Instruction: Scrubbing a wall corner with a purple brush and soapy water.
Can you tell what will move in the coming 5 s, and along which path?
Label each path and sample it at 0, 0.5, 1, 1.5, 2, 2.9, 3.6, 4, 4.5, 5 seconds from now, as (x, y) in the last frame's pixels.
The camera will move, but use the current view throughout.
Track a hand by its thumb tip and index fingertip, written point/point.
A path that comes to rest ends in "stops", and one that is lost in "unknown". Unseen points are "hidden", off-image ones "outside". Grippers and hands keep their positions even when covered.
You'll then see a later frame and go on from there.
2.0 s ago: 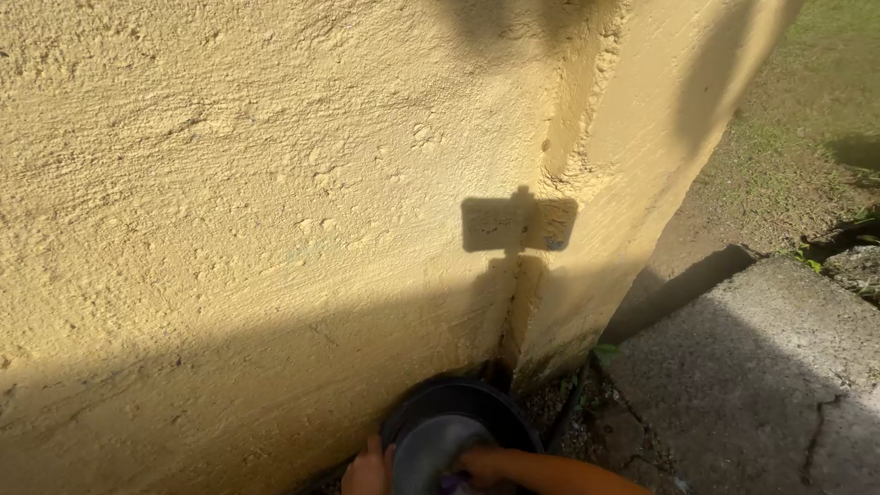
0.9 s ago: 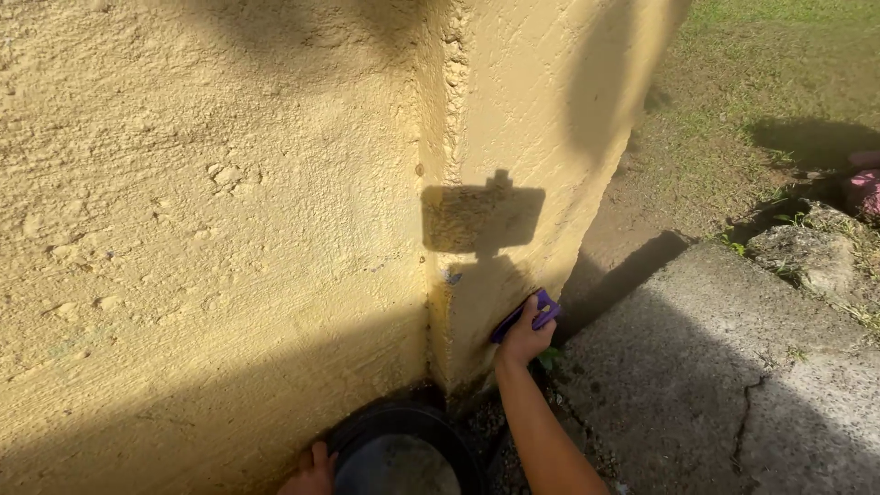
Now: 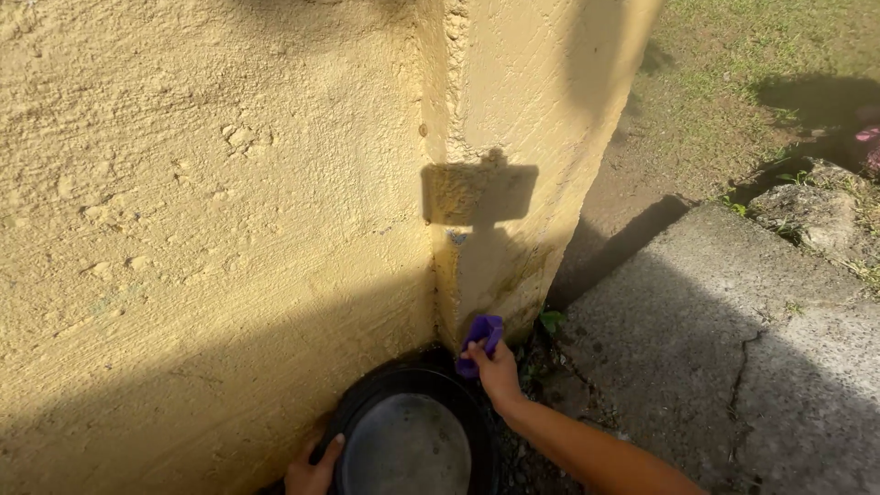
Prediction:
purple scrub brush: (480, 344) (500, 383) (536, 351) (592, 374) (483, 455) (557, 252) (559, 267) (549, 280) (596, 188) (562, 204)
black plastic basin: (411, 437) (412, 446) (452, 442) (520, 455) (527, 432) (528, 418) (513, 416) (510, 408) (515, 410) (520, 412)
left hand: (341, 437)/(317, 444) (338, 461)/(328, 444) (374, 483)/(362, 459) (443, 458)/(424, 429) (463, 424)/(443, 413) (466, 417)/(449, 402) (452, 398)/(452, 402) (463, 398)/(450, 393) unknown
right hand: (475, 337)/(477, 347) (487, 391)/(490, 398) (519, 353)/(520, 356) (574, 376)/(576, 384) (502, 463)/(499, 449) (539, 262)/(555, 259) (564, 254)/(555, 277) (562, 259)/(548, 285) (602, 168)/(586, 197) (512, 403)/(517, 408)

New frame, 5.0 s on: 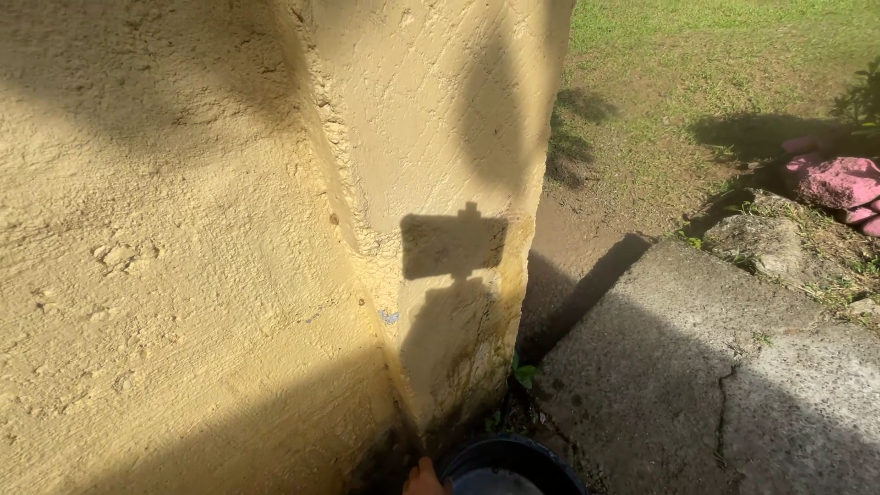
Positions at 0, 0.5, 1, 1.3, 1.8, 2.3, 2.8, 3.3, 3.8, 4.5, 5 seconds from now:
purple scrub brush: (505, 258) (464, 285) (421, 274) (508, 231) (476, 260) (508, 208) (525, 201) (516, 185) (454, 231) (523, 271) (522, 299)
left hand: (447, 482)/(424, 466) (445, 485)/(424, 469) (445, 484)/(429, 472) (425, 467)/(423, 461) (445, 483)/(429, 468) (448, 483)/(431, 472) (444, 481)/(429, 468) (426, 468)/(424, 469) (453, 489)/(429, 471) (442, 485)/(436, 474) (444, 483)/(435, 474)
right hand: (488, 471)/(496, 475) (438, 315)/(462, 310) (400, 292)/(430, 288) (487, 226)/(514, 209) (461, 253)/(491, 230) (490, 197)/(516, 182) (516, 182)/(538, 172) (502, 166)/(522, 157) (422, 242)/(453, 216) (515, 258)/(534, 253) (514, 285)/(526, 280)

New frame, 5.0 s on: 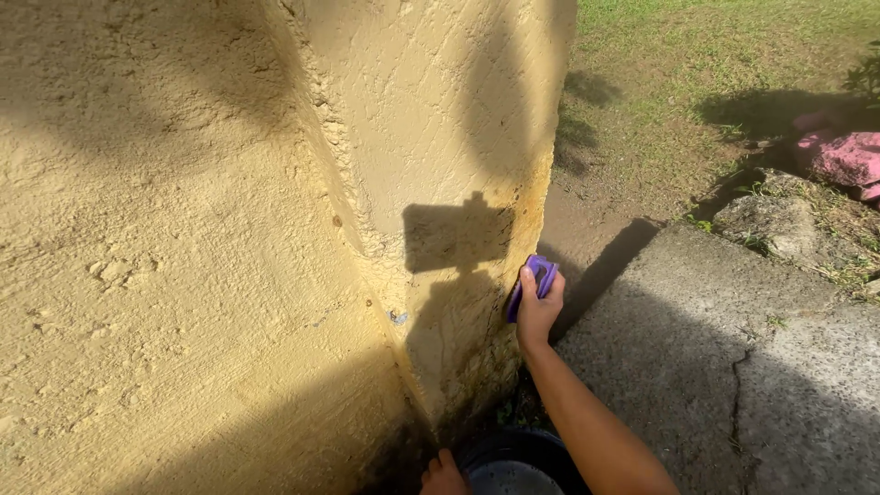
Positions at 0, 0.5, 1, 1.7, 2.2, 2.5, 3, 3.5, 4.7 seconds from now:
purple scrub brush: (532, 285) (482, 474) (463, 438) (432, 379) (464, 364) (448, 330) (469, 302) (478, 343) (527, 303)
black plastic basin: (517, 469) (532, 458) (515, 466) (500, 475) (519, 471) (516, 473) (518, 473) (495, 474) (503, 461)
right hand: (525, 270)/(536, 265) (485, 476)/(490, 475) outside (436, 385)/(427, 380) (467, 379)/(448, 378) (451, 329)/(438, 330) (470, 322)/(465, 306) (477, 334)/(489, 326) (529, 291)/(533, 293)

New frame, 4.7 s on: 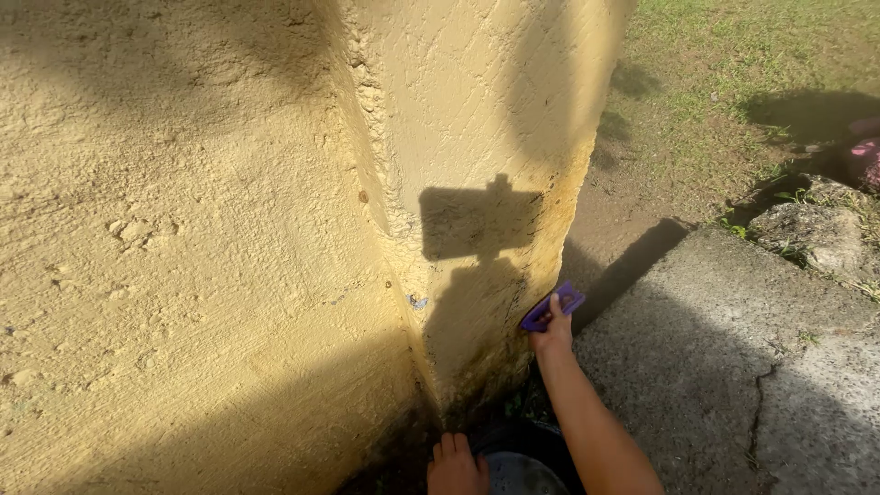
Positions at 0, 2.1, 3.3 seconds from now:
purple scrub brush: (551, 308) (528, 479) (566, 298)
black plastic basin: (518, 467) (547, 464) (536, 465)
right hand: (555, 295)/(558, 297) (531, 494)/outside (588, 269)/(576, 289)

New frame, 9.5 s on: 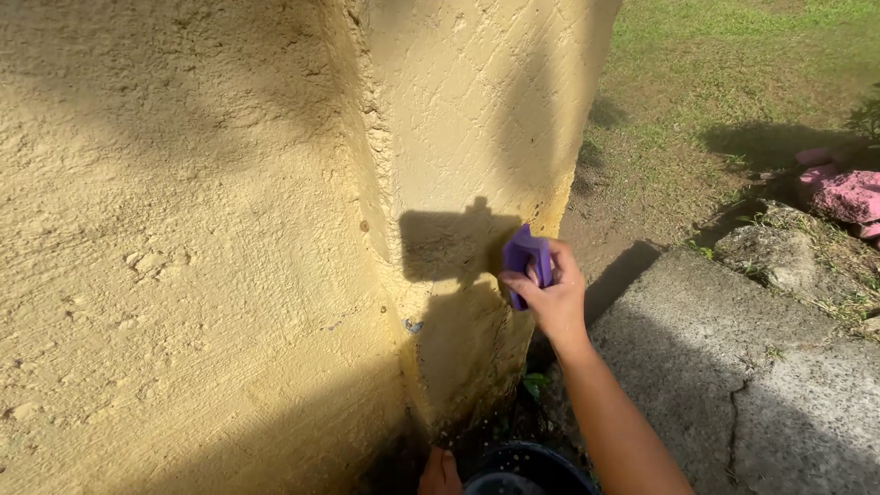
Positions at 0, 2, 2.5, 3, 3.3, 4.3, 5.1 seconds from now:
purple scrub brush: (525, 265) (558, 222) (486, 488) (502, 481) (516, 476) (524, 292) (541, 291)
black plastic basin: (523, 476) hidden (557, 469) outside outside (538, 457) (534, 440)
right hand: (497, 303)/(515, 273) (556, 206)/(566, 208) (482, 483)/(486, 472) unknown

